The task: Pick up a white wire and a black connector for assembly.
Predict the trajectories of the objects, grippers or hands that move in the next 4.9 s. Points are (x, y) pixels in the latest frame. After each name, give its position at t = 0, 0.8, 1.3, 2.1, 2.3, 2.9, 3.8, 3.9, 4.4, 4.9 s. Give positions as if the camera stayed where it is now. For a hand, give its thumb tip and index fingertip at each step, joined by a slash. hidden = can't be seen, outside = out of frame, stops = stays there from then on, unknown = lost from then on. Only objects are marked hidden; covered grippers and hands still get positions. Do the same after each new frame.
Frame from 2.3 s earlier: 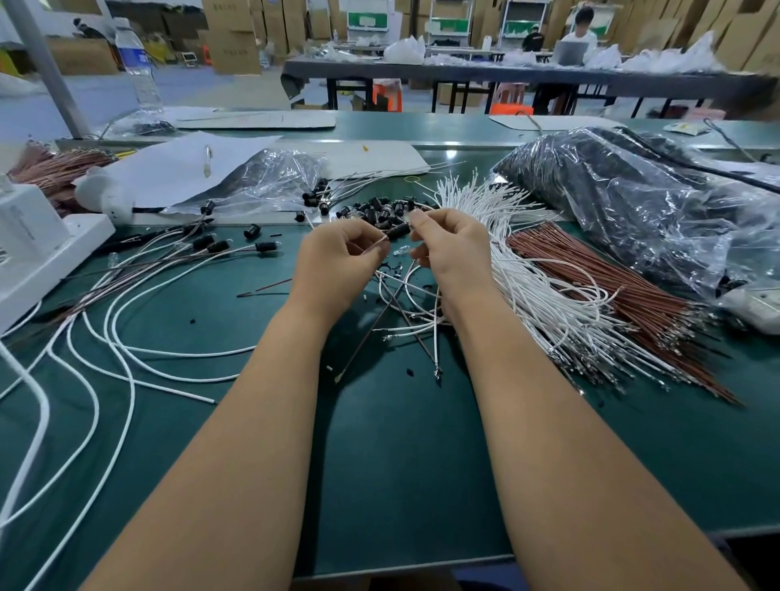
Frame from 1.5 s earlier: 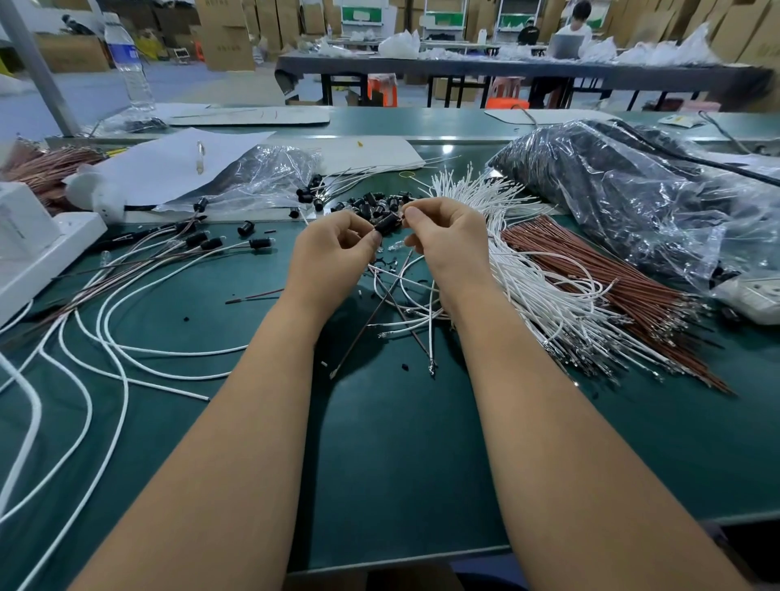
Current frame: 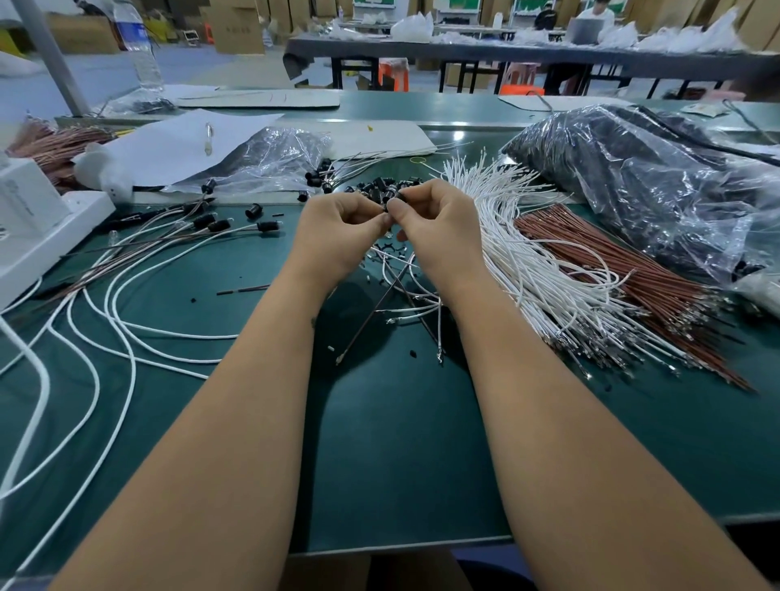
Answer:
black connector with white and brown wires: (388, 210) (344, 202) (361, 211) (384, 208) (389, 212) (392, 217) (394, 218) (395, 218) (393, 218) (393, 225)
left hand: (392, 219)/(392, 222) (339, 216)/(345, 218) (351, 224)/(358, 225) (372, 220)/(381, 219) (376, 223)/(383, 226) (386, 219)/(384, 233) (388, 223)/(386, 234) (388, 224)/(388, 235) stops
right hand: (390, 204)/(398, 202) (363, 240)/(365, 218) (400, 237)/(376, 231) (405, 191)/(412, 191) (405, 191)/(405, 194) (405, 205)/(402, 213) (407, 206)/(402, 212) (412, 206)/(402, 210) (414, 201)/(409, 213) (406, 211)/(402, 220)

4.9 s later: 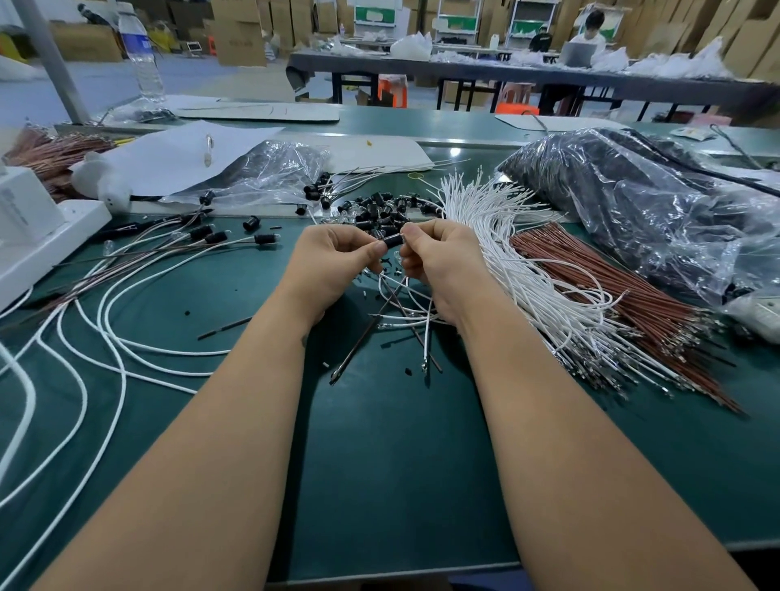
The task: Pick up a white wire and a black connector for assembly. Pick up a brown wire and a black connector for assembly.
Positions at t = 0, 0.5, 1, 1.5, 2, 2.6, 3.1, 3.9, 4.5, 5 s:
black connector with white and brown wires: (392, 241) (391, 241) (385, 224) (395, 218) (356, 218) (308, 218) stops
white wire: hidden hidden hidden hidden hidden (417, 211) (438, 187) (381, 244) (386, 230) (392, 234)
left hand: (385, 245)/(386, 252) (382, 244)/(383, 249) (373, 229)/(380, 236) (291, 226)/(302, 236) (341, 241)/(362, 210) (374, 227)/(391, 169) (352, 212)/(371, 218) (366, 239)/(368, 228) (335, 234)/(352, 222) (357, 252)/(366, 241)
right hand: (405, 228)/(402, 236) (399, 230)/(397, 240) (397, 219)/(392, 219) (413, 217)/(407, 205) (477, 249)/(472, 245) (420, 209)/(412, 207) (552, 186)/(541, 177) (416, 243)/(399, 241) (420, 240)/(411, 236) (419, 244)/(410, 239)

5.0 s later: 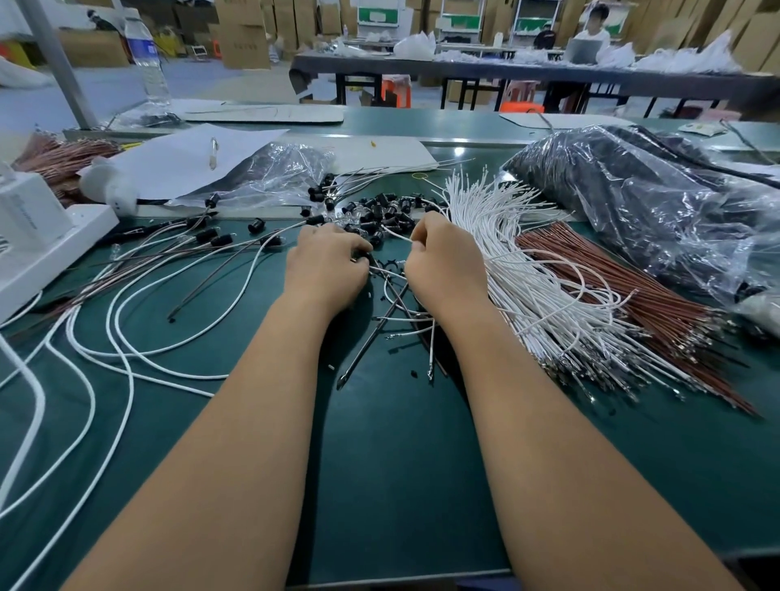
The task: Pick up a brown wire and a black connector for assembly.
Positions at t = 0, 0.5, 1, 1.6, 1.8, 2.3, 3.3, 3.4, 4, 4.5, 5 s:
white wire: (396, 235) (394, 228) (389, 226) (392, 229) (394, 223) (377, 228) (359, 214) (367, 213) (364, 222) (218, 298) (225, 319)
black connector: (358, 252) (361, 226) (362, 220) (375, 219) (374, 218) (395, 229) (429, 217) (428, 217) (412, 223) (397, 226) (388, 228)
left hand: (361, 253)/(370, 243) (353, 216)/(360, 214) (352, 222)/(359, 215) (366, 224)/(370, 210) (365, 222)/(371, 210) (383, 237)/(381, 205) (282, 209)/(279, 208) (300, 219)/(304, 201) (306, 228)/(322, 213) (356, 225)/(366, 213) (371, 225)/(379, 223)
right hand: (424, 244)/(414, 239) (412, 229)/(402, 230) (406, 227)/(399, 227) (405, 229)/(399, 229) (407, 227)/(402, 226) (410, 222)/(398, 215) (434, 220)/(432, 216) (430, 218)/(430, 214) (410, 227)/(408, 227) (401, 227)/(400, 225) (399, 228)/(394, 223)

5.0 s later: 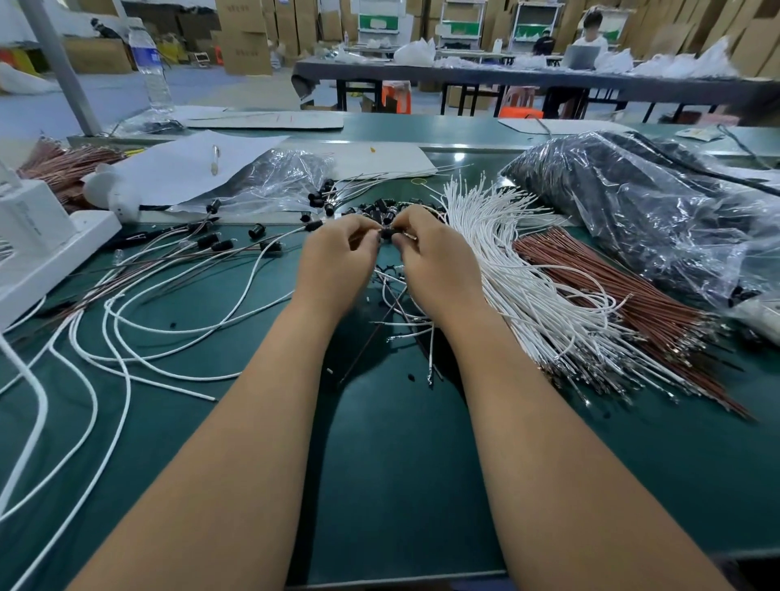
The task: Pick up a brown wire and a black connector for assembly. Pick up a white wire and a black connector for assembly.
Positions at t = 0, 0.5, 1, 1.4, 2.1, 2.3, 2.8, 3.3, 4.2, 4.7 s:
white wire: (225, 323) (223, 327) (223, 326) (224, 327) (224, 332) (223, 332) (235, 341) (262, 297) (248, 290) (245, 294)
black connector: (386, 233) (378, 228) (383, 228) (389, 226) (393, 221) (391, 227) (408, 220) (445, 264) (438, 259) (430, 246)
brown wire: hidden hidden hidden hidden hidden hidden hidden hidden (478, 216) (526, 211)
left hand: (369, 230)/(378, 228) (363, 227)/(372, 234) (367, 226)/(376, 230) (371, 227)/(379, 226) (381, 225)/(386, 228) (387, 227)/(391, 225) (407, 222)/(409, 220) (435, 260)/(437, 264) (431, 256)/(432, 262) (421, 244)/(422, 248)
right hand: (397, 233)/(392, 228) (391, 233)/(397, 229) (400, 226)/(402, 227) (411, 222)/(404, 224) (411, 215)/(404, 214) (399, 220)/(391, 217) (408, 205)/(403, 218) (565, 261)/(574, 255) (514, 144)/(486, 123) (482, 193)/(474, 180)

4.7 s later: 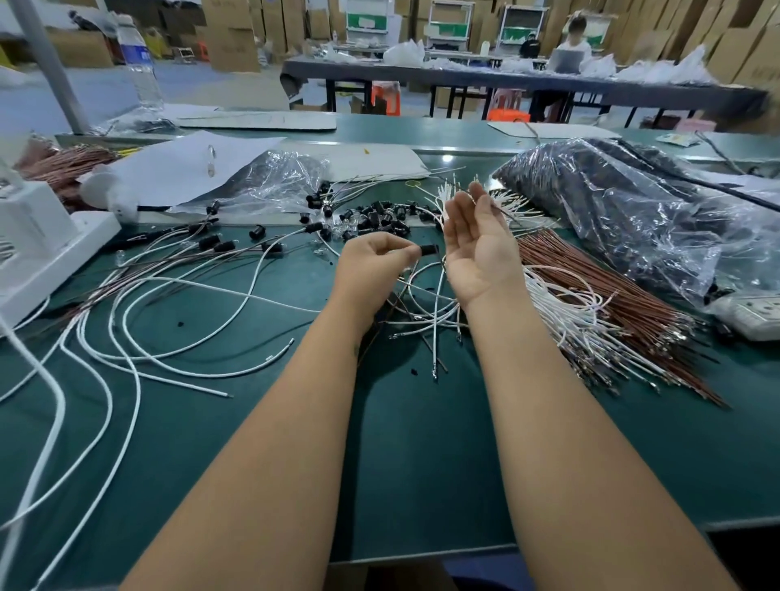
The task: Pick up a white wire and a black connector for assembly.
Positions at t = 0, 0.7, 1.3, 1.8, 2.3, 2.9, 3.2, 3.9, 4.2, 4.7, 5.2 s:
white wire: (250, 296) (230, 306) (232, 313) (235, 324) (234, 336) (231, 335) (231, 334) stops
black connector: (428, 250) (397, 234) (395, 228) (323, 233) (385, 236) (391, 236) (396, 234) (397, 230) (396, 227) (386, 233) (390, 236)
brown wire: (518, 217) (526, 203) (470, 207) (382, 228) (276, 288) (273, 286) (278, 293) (273, 304) (271, 307) (261, 312) (260, 311)
left hand: (419, 248)/(420, 252) (387, 236)/(386, 240) (384, 229)/(388, 229) (303, 249)/(320, 231) (379, 236)/(386, 227) (376, 237)/(378, 234) (385, 241)/(384, 248) (381, 238)/(388, 246) (382, 236)/(386, 245) (380, 240)/(387, 244) (379, 242)/(375, 249)
right hand: (476, 200)/(469, 187) (480, 210)/(458, 216) (408, 217)/(393, 223) (423, 217)/(423, 222) (385, 240)/(384, 236) (416, 224)/(410, 226) (415, 224)/(415, 223) (413, 223)/(415, 222) (423, 238)/(409, 227) (393, 233)/(401, 237) (400, 233)/(398, 228)

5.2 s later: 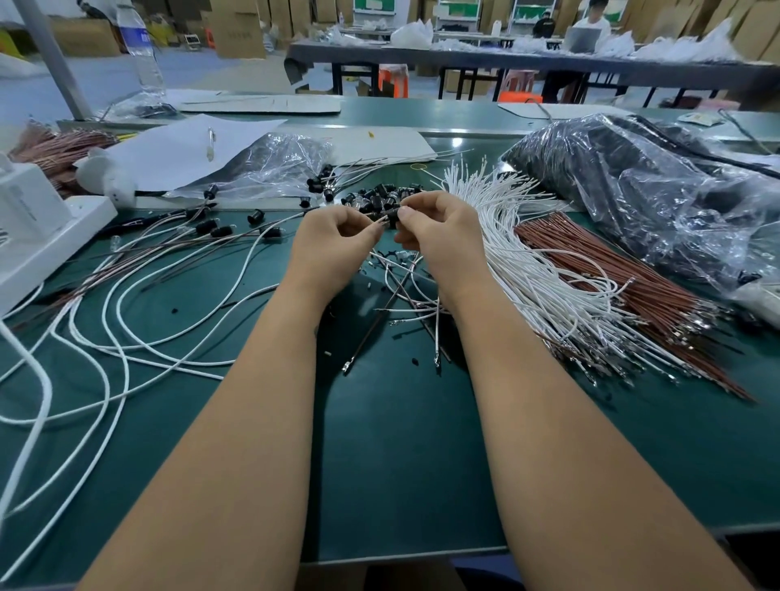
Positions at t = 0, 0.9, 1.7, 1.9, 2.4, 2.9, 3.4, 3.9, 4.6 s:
brown wire: (256, 296) (261, 293) (265, 287) stops
left hand: (380, 224)/(376, 232) (385, 223)/(381, 203) (384, 226)/(384, 226) (385, 226)/(383, 229) (377, 226)/(377, 230) (389, 231)/(389, 233) (388, 229)/(390, 239) (382, 234)/(393, 233) (376, 221)/(385, 213)
right hand: (402, 214)/(400, 209) (398, 218)/(395, 212) (414, 202)/(412, 206) (417, 197)/(418, 207) (416, 202)/(406, 200) (419, 205)/(416, 206) (413, 212)/(405, 216) (395, 217)/(404, 221) (383, 225)/(384, 201)

